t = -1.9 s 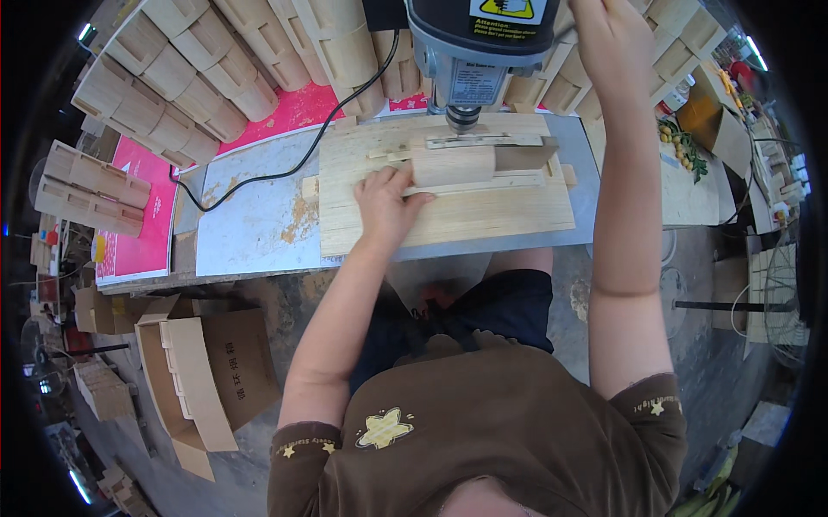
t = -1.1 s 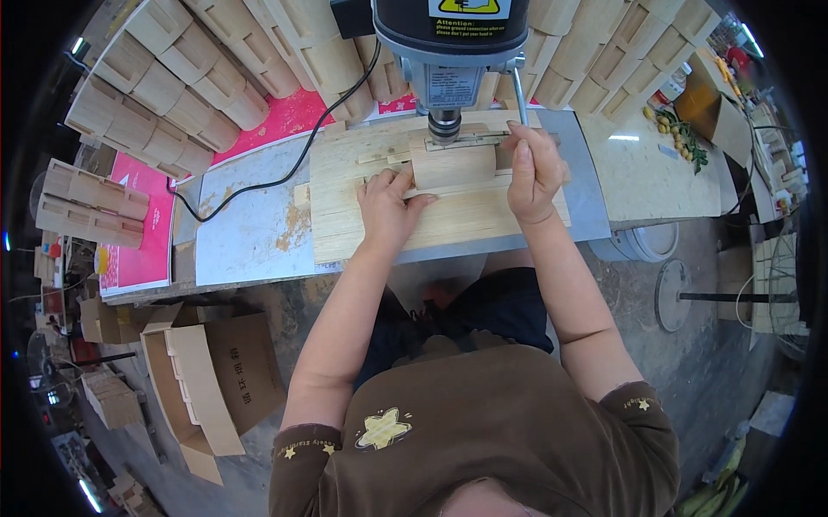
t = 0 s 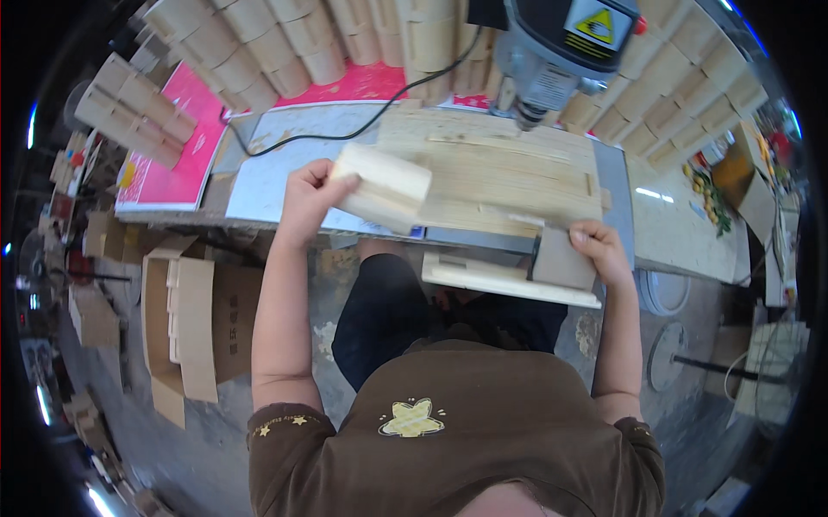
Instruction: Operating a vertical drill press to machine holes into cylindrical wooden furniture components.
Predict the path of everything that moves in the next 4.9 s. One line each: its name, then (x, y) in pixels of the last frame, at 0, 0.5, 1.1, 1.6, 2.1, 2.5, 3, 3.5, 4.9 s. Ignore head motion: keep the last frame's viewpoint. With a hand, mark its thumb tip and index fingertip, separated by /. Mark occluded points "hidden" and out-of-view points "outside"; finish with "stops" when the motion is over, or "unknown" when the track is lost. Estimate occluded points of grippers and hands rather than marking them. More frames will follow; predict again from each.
grooved wooden cylinder: (382, 186) (371, 195) (487, 199) (498, 155) (492, 156) (487, 157) (487, 156) (511, 159) (515, 162)
wooden jig with metal guide arm: (533, 264) (522, 232) (543, 216) (543, 167) (539, 168) (535, 168) (536, 169) (556, 171) (560, 173)
drill press feed lever with red knob: (631, 34) (631, 34) (631, 34) (631, 34) (631, 34) (610, 99) (594, 116) (619, 45) (630, 38)
left hand: (365, 180)/(362, 175) (335, 167)/(343, 181) (468, 206)/(456, 194) (475, 194)/(461, 147) (464, 188)/(456, 152) (458, 191)/(452, 150) (461, 190)/(454, 151) (485, 189)/(476, 156) (495, 188)/(480, 157)
right hand: (567, 233)/(563, 228) (575, 236)/(580, 213) (560, 220)/(564, 201) (556, 166)/(565, 146) (656, 10)/(644, 10) (628, 101)/(625, 111) (584, 151)/(583, 140) (620, 4)/(618, 20) (615, 45)/(610, 40)

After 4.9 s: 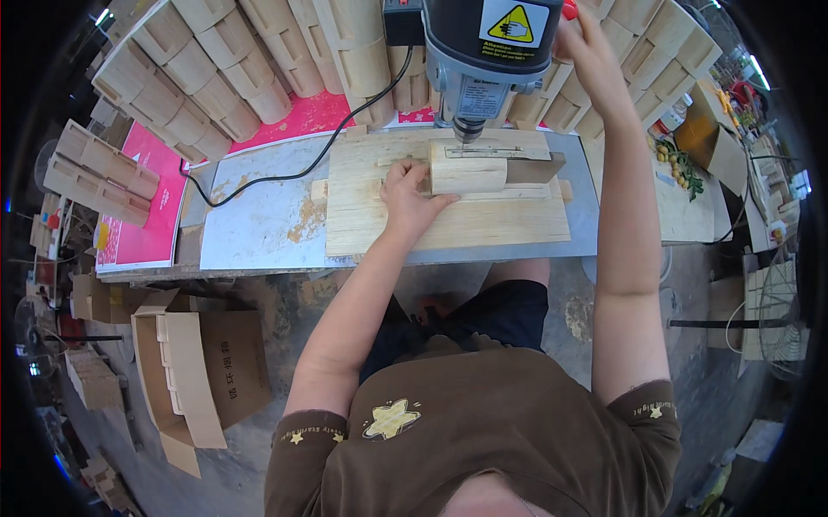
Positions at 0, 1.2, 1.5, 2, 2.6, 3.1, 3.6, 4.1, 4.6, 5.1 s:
grooved wooden cylinder: (468, 169) (225, 231) (175, 209) (155, 184) stops
grooved wooden cylinder: hidden hidden hidden (123, 76) (123, 76) (123, 76) (123, 76) (123, 76) (118, 70) (134, 95)
wooden jig with metal guide arm: (515, 172) (502, 231) (508, 231) (525, 254) (507, 255) (496, 249) (504, 255) (502, 252) (496, 245) (491, 247)
left hand: (452, 199)/(432, 171) (245, 246)/(211, 245) (192, 218)/(167, 220) (172, 185)/(154, 192) (143, 109)/(119, 126) (173, 122)/(141, 133) (217, 130)/(189, 134) (214, 132)/(182, 136) (146, 59)/(102, 90) (138, 107)/(118, 103)
right hand: (550, 32)/(545, 27) (538, 206)/(534, 203) (545, 211)/(542, 206) (550, 225)/(553, 222) (540, 228)/(545, 226) (532, 227)/(536, 223) (537, 227)/(543, 225) (534, 226)/(540, 223) (531, 224)/(536, 221) (530, 228)/(532, 222)

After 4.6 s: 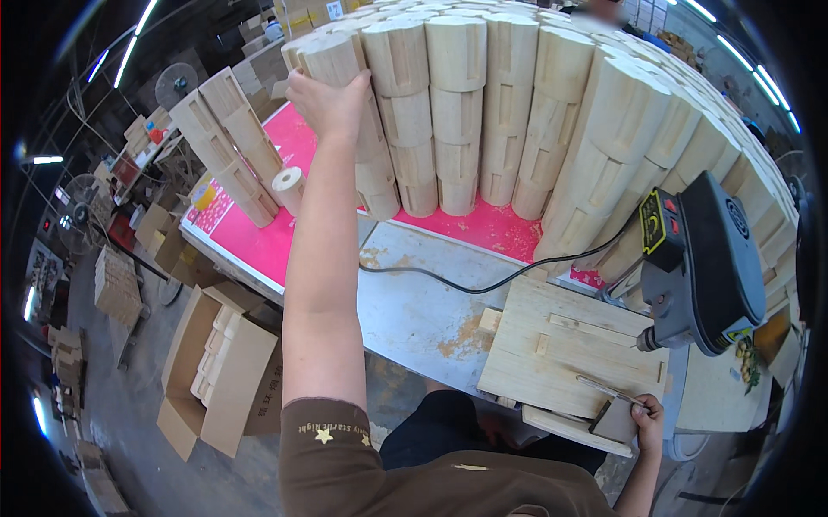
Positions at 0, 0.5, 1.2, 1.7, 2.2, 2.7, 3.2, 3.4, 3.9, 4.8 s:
grooved wooden cylinder: (333, 65) (391, 142) (521, 410) (542, 401) (544, 397) (570, 388) (608, 371) (603, 347) (589, 341) (592, 342)
wooden jig with metal guide arm: (598, 415) (594, 415) (600, 451) (606, 406) (603, 402) (608, 399) (631, 375) (632, 359) (624, 354) (625, 356)
drill press feed lever with red knob: hidden hidden hidden hidden hidden (741, 262) (741, 262) (741, 262) (741, 262) (685, 334)
left hand: (366, 75)/(296, 70) (379, 153)/(342, 119) (519, 398)/(531, 371) (543, 389)/(553, 367) (555, 381)/(559, 365) (559, 314)/(566, 306) (579, 394)/(575, 360) (572, 374)/(572, 337) (556, 364)/(562, 336) (558, 365)/(566, 336)
right hand: (633, 408)/(636, 404) (631, 410)/(633, 405) (660, 446)/(660, 430) (639, 402)/(643, 390) (639, 398)/(643, 385) (625, 400)/(632, 384) (644, 380)/(657, 365) (642, 357)/(655, 339) (751, 264)/(751, 242) (669, 365)/(674, 359)

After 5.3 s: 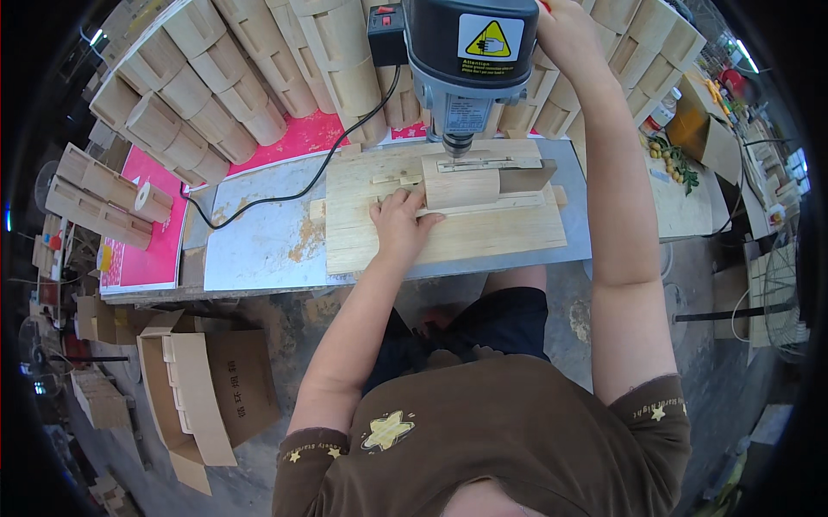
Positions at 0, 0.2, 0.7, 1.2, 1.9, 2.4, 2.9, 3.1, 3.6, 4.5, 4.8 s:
grooved wooden cylinder: (461, 181) (460, 183) (459, 181) (461, 182) (335, 253) (378, 251) (442, 237) (452, 223) (434, 183) stops
wooden jig with metal guide arm: (510, 182) (508, 184) (503, 183) (509, 182) (481, 230) (471, 245) (495, 238) (502, 226) (481, 183) stops
drill press feed lever with red knob: (541, 16) (538, 87) (520, 127) (536, 29) (541, 20) hidden hidden hidden hidden (528, 113) (524, 125)
left hand: (438, 216)/(428, 193) (436, 217)/(425, 194) (437, 218)/(426, 189) (445, 212)/(431, 188) (314, 240)/(311, 244) (349, 230)/(353, 249) (428, 260)/(409, 243) (439, 273)/(414, 226) (419, 219)/(404, 187) stops
right hand: outside/(530, 8) (551, 59)/(556, 72) (514, 166)/(514, 159) (527, 11)/(523, 17) (525, 220)/(523, 205) (511, 232)/(509, 214) (508, 234)/(507, 212) (518, 222)/(516, 197) (499, 177)/(496, 141) (539, 132)/(541, 114) (520, 155)/(528, 125)

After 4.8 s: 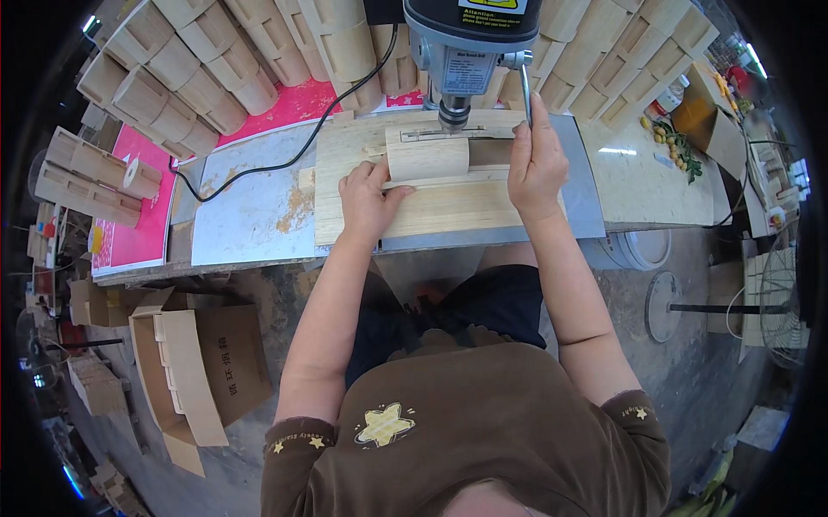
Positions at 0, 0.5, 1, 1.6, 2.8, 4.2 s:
grooved wooden cylinder: (427, 151) (453, 152) (459, 154) (456, 153) (296, 254) (432, 153)
wooden jig with metal guide arm: (481, 154) (504, 152) (509, 155) (506, 154) (447, 247) (483, 154)
drill press feed lever with red knob: (527, 94) (541, 1) (540, 82) (545, 67) outside outside
left hand: (407, 190)/(395, 158) (430, 186)/(420, 159) (431, 189)/(420, 155) (430, 190)/(419, 157) (259, 243)/(268, 253) (413, 191)/(393, 155)
right hand: (522, 124)/(532, 93) outside (565, 95)/(546, 98) (566, 54)/(558, 53) (498, 226)/(499, 208) (496, 149)/(506, 124)

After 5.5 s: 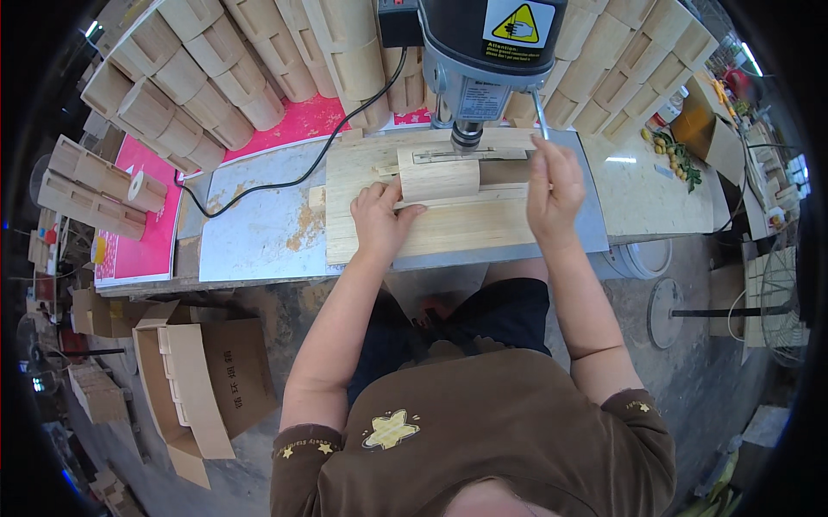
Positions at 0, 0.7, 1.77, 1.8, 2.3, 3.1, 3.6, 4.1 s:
grooved wooden cylinder: (439, 173) (466, 170) (463, 169) (466, 169) (304, 210) (217, 236) (117, 186) (125, 180)
wooden jig with metal guide arm: (492, 173) (516, 171) (512, 171) (515, 171) (466, 220) (486, 211) (499, 225) (505, 236)
drill press feed lever with red knob: (541, 116) (558, 85) (562, 13) (566, 11) hidden hidden hidden hidden
left hand: (419, 210)/(404, 178) (443, 207)/(430, 172) (444, 201)/(429, 174) (444, 199)/(430, 172) (286, 228)/(273, 207) (229, 251)/(208, 248) (129, 187)/(118, 198) (134, 177)/(124, 191)
right hand: (538, 150)/(538, 140) (580, 64)/(575, 75) (546, 30)/(538, 28) (541, 62)/(537, 52) (516, 209)/(516, 189) (525, 219)/(530, 196) (538, 234)/(543, 215) (542, 243)/(548, 222)

